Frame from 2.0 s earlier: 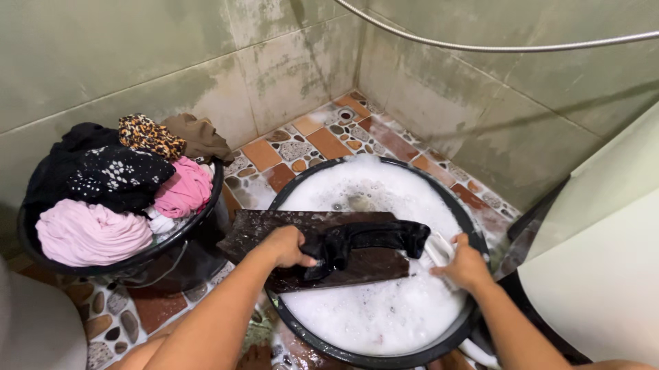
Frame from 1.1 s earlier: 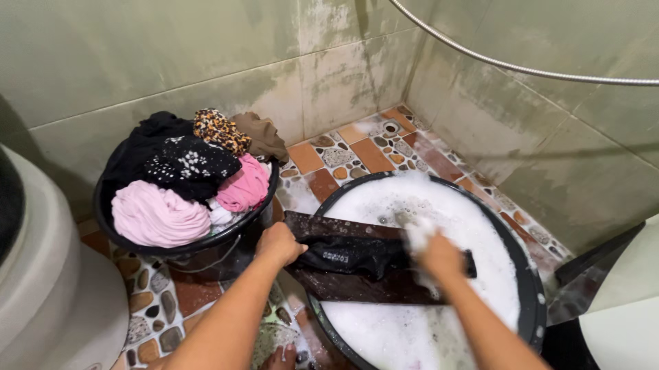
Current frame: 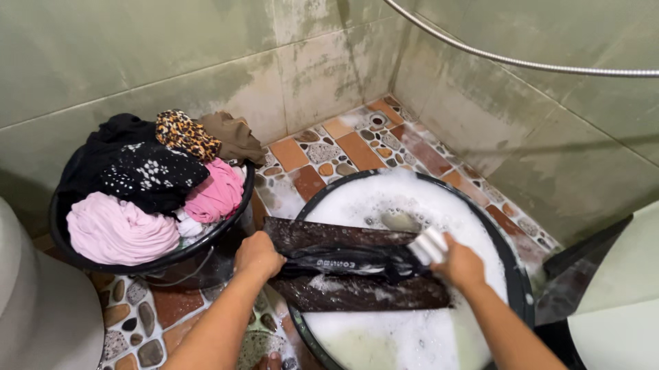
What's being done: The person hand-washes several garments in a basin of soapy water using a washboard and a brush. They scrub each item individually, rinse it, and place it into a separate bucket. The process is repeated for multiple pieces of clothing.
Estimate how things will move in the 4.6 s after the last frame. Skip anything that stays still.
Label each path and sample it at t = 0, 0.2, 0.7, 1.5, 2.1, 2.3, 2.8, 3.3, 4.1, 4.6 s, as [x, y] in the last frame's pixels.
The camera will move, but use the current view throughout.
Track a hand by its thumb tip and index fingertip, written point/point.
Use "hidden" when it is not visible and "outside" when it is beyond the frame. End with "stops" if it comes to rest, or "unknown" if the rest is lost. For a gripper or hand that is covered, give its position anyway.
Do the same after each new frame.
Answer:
black sock: [352, 262] [327, 257] [368, 262] [355, 251] [332, 263] [362, 263] [352, 261] [337, 261] [372, 264] [386, 237]
white scrub brush: [429, 248] [338, 234] [459, 254] [452, 268] [382, 244] [458, 251] [437, 255] [397, 247] [462, 270] [471, 243]
left hand: [282, 259]/[268, 249] [283, 249]/[275, 243] [282, 256]/[279, 244] [277, 249]/[293, 244] [285, 263]/[270, 248] [286, 264]/[271, 248] [285, 263]/[270, 248] [287, 264]/[269, 248] [284, 249]/[283, 247] [368, 219]/[375, 215]
right hand: [426, 262]/[442, 226] [347, 261]/[360, 235] [455, 261]/[470, 238] [450, 273]/[449, 257] [379, 263]/[395, 259] [444, 263]/[445, 238] [427, 267]/[449, 244] [388, 268]/[413, 250] [453, 276]/[482, 260] [391, 272]/[402, 237]

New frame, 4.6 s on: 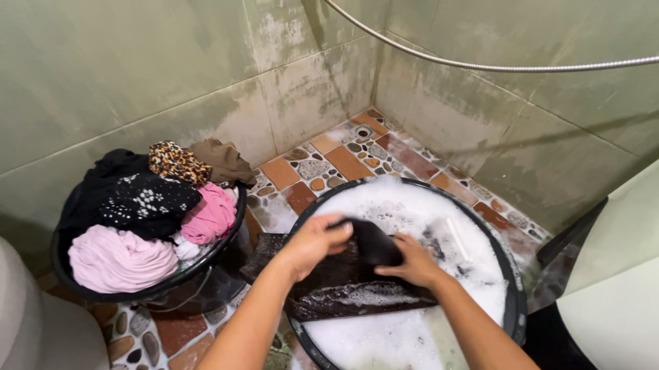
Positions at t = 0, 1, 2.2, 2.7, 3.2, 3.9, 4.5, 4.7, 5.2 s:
black sock: [371, 242] [358, 246] [383, 241] [396, 218] [379, 212] [356, 227] [296, 231] [215, 177] [176, 163]
left hand: [349, 225]/[356, 221] [353, 219]/[357, 225] [372, 282]/[369, 211] [404, 234]/[393, 218] [393, 204]/[391, 185] [343, 193]/[347, 198] [257, 189]/[234, 182] [199, 208]/[160, 177] [209, 213]/[169, 184]
right hand: [381, 276]/[389, 241] [354, 201]/[360, 211] [379, 251]/[390, 241] [424, 228]/[418, 210] [369, 238]/[355, 224] [351, 238]/[359, 223] [303, 254]/[298, 215] [226, 195]/[207, 162] [192, 140]/[192, 146]

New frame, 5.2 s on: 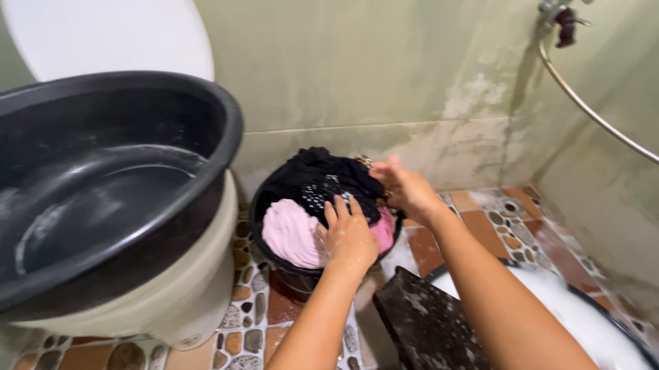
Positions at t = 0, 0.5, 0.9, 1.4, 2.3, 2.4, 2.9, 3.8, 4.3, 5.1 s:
white scrub brush: outside outside outside outside outside outside outside outside outside [469, 332]
pale peach small garment: hidden hidden hidden [528, 278] outside outside outside outside outside [513, 369]
left hand: [374, 237]/[353, 199] [491, 297]/[475, 266] [505, 325]/[494, 294] [527, 289]/[516, 271] [490, 339]/[486, 337] [469, 352]/[462, 350] [472, 355]/[463, 347] [429, 350]/[427, 339] [428, 355]/[424, 342] [432, 349]/[428, 344]
right hand: [386, 169]/[377, 171] [516, 304]/[527, 303] [513, 329]/[532, 320] [530, 268]/[526, 267] [604, 355]/[609, 351] outside outside outside outside [455, 353]/[471, 330]

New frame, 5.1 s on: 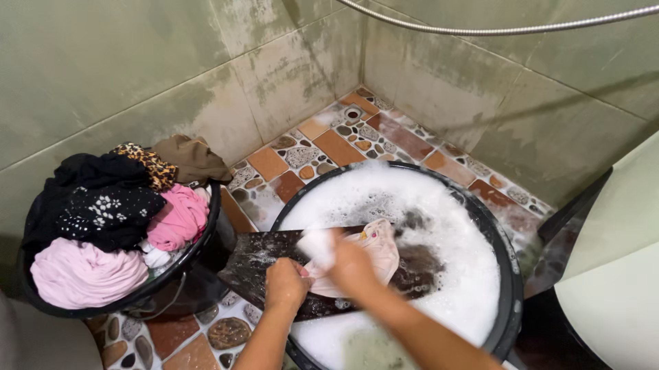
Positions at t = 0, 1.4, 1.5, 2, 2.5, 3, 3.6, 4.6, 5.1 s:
white scrub brush: [317, 248] [399, 250] [407, 252] [450, 216] [401, 245] [354, 254] [401, 243] [374, 239] [358, 240]
pale peach small garment: [373, 252] [357, 265] [359, 265] [398, 270] [345, 267] [333, 273] [355, 267] [351, 271] [347, 275]
left hand: [308, 278]/[303, 276] [332, 297]/[336, 285] [328, 287]/[332, 286] [364, 281]/[365, 273] [301, 285]/[301, 284] [308, 294]/[302, 279] [314, 296]/[308, 282] [316, 296]/[315, 284] [316, 296]/[316, 285]
right hand: [332, 267]/[337, 241] [393, 254]/[406, 245] [399, 256]/[410, 248] [454, 205]/[447, 200] [391, 263]/[417, 240] [360, 278]/[370, 242] [397, 263]/[397, 231] [385, 257]/[388, 229] [371, 259]/[372, 229]

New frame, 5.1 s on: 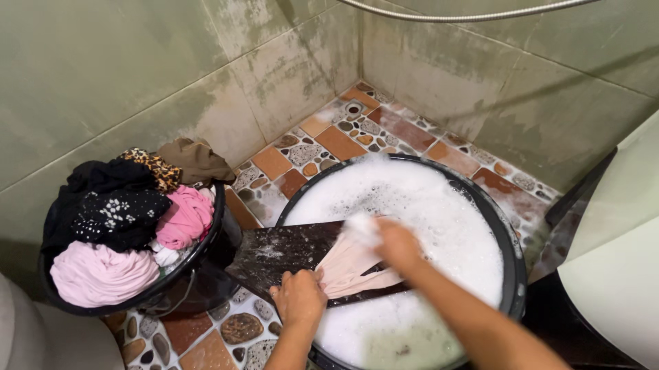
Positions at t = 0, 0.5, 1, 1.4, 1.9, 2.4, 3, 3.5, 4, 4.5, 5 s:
white scrub brush: [361, 230] [377, 253] [346, 265] [357, 240] [366, 219] [424, 210] [402, 225] [426, 253] [396, 245] [342, 254] [319, 264]
pale peach small garment: [350, 264] [356, 262] [381, 245] [351, 262] [354, 262] [370, 258] [363, 256] [350, 274] [348, 269] [341, 274] [368, 254]
left hand: [320, 285]/[320, 275] [326, 285]/[323, 274] [325, 282]/[322, 275] [324, 281]/[324, 274] [324, 274]/[322, 282] [324, 279]/[323, 284] [325, 271]/[318, 261] [296, 292]/[305, 285] [291, 296]/[301, 289] [295, 295]/[300, 292] [295, 291]/[300, 290]
right hand: [374, 248]/[375, 219] [387, 277]/[390, 239] [361, 287]/[364, 254] [365, 265]/[376, 235] [379, 239]/[384, 210] [414, 217]/[435, 194] [393, 227]/[400, 216] [411, 255]/[431, 236] [395, 263]/[411, 229] [356, 276]/[361, 245] [333, 284]/[337, 254]

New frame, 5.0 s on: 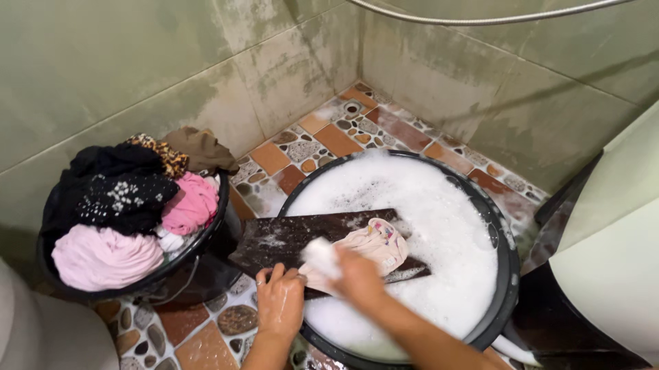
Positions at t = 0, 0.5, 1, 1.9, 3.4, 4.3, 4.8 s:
white scrub brush: [321, 258] [434, 231] [463, 243] stops
pale peach small garment: [369, 249] [361, 258] [355, 259] [376, 286] [365, 258] [358, 279] [349, 265]
left hand: [297, 284]/[302, 284] [308, 279]/[312, 271] [316, 246]/[331, 247] [359, 253]/[384, 260] [321, 244]/[335, 241] [348, 245]/[367, 251] [339, 237]/[346, 239]
right hand: [333, 279]/[337, 249] [422, 243]/[457, 213] [370, 276]/[373, 239] [380, 241]/[393, 250] [401, 223]/[387, 224] [358, 251]/[366, 262] [340, 289]/[339, 271]

